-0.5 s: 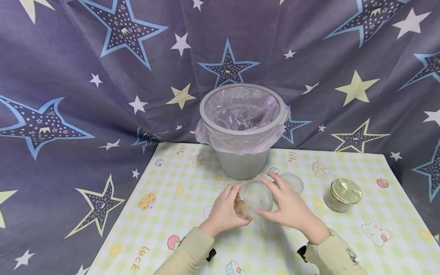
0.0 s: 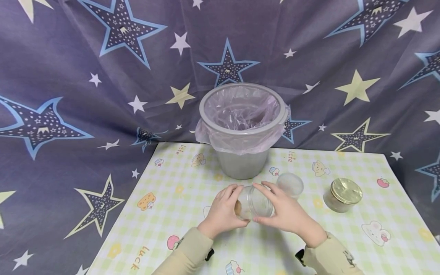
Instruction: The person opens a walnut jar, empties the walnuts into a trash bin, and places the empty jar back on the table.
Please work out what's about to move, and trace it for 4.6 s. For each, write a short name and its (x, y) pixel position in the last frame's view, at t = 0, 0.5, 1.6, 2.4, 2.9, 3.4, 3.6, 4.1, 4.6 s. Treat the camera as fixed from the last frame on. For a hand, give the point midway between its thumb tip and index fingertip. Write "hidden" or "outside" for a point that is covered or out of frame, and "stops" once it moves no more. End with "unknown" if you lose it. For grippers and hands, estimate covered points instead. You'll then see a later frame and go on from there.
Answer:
clear round lid: (260, 201) (260, 206) (257, 210) (258, 208) (257, 207) (259, 205) stops
right hand: (247, 199) (246, 205) (245, 217) (244, 206) (248, 208) (245, 199) (245, 202) (252, 209) (249, 196)

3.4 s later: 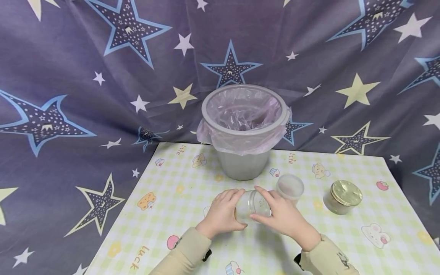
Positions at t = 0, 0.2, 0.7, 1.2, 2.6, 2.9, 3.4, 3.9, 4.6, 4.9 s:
clear plastic jar: (244, 207) (243, 207) (244, 208) (246, 209) (243, 208) (237, 203) (216, 192) (211, 195) stops
clear round lid: (261, 205) (260, 205) (260, 207) (262, 208) (258, 208) (264, 206) (266, 213) (257, 221) (252, 228) (255, 227)
walnuts: hidden hidden hidden hidden (234, 215) (229, 211) (212, 202) (206, 205) stops
left hand: (240, 206) (239, 206) (240, 207) (242, 208) (237, 208) (230, 203) (210, 193) (204, 196) stops
right hand: (247, 200) (246, 202) (253, 210) (250, 197) (247, 209) (253, 205) (255, 213) (246, 221) (243, 229) (246, 228)

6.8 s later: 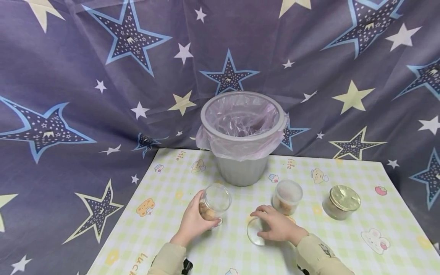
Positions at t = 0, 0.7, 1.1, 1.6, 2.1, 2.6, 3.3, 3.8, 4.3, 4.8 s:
clear plastic jar: (214, 202) (214, 203) (214, 203) (213, 204) (213, 204) (214, 203) (209, 194) (203, 171) (200, 139) (200, 126)
walnuts: (208, 212) (208, 214) (208, 214) (207, 215) (207, 215) (207, 214) (202, 205) (197, 183) (194, 151) (191, 139)
left hand: (207, 204) (207, 205) (206, 205) (206, 205) (206, 205) (207, 205) (202, 195) (195, 173) (194, 142) (193, 130)
right hand: (248, 223) (261, 183) (268, 152) (266, 132) (261, 130) stops

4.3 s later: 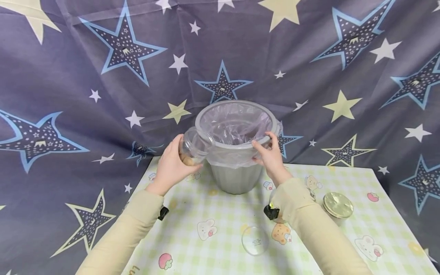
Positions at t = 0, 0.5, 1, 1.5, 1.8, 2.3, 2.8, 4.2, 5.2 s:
clear plastic jar: (194, 147) (194, 134) (194, 129) (193, 127) (193, 126) (196, 123) (199, 120) (198, 121) (193, 125)
walnuts: (188, 159) (185, 146) (191, 141) (197, 136) (205, 135) (211, 133) (217, 132) hidden hidden
left hand: (188, 150) (187, 138) (190, 130) (195, 128) (196, 128) (202, 125) (207, 118) (201, 122) (189, 129)

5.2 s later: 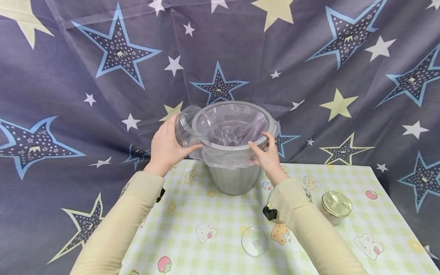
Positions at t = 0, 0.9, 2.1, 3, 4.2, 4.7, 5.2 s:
clear plastic jar: (189, 127) (180, 158) (183, 190) (179, 194) (174, 198) stops
left hand: (185, 131) (175, 160) (177, 189) (174, 188) (168, 195) (165, 196) (158, 190)

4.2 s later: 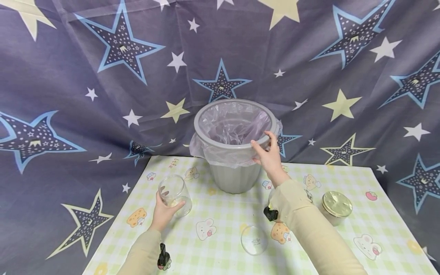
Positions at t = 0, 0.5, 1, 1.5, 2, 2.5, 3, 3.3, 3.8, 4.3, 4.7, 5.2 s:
left hand: (169, 192) (166, 193) (159, 188) (155, 182) (173, 184) (190, 194) (203, 204) (207, 208) (218, 206) (229, 204) (234, 204) (235, 202)
right hand: (253, 136) (253, 137) (254, 136) (255, 137) (269, 145) (281, 177) (290, 195) (289, 201) (279, 204) (274, 203) (273, 203) (269, 204)

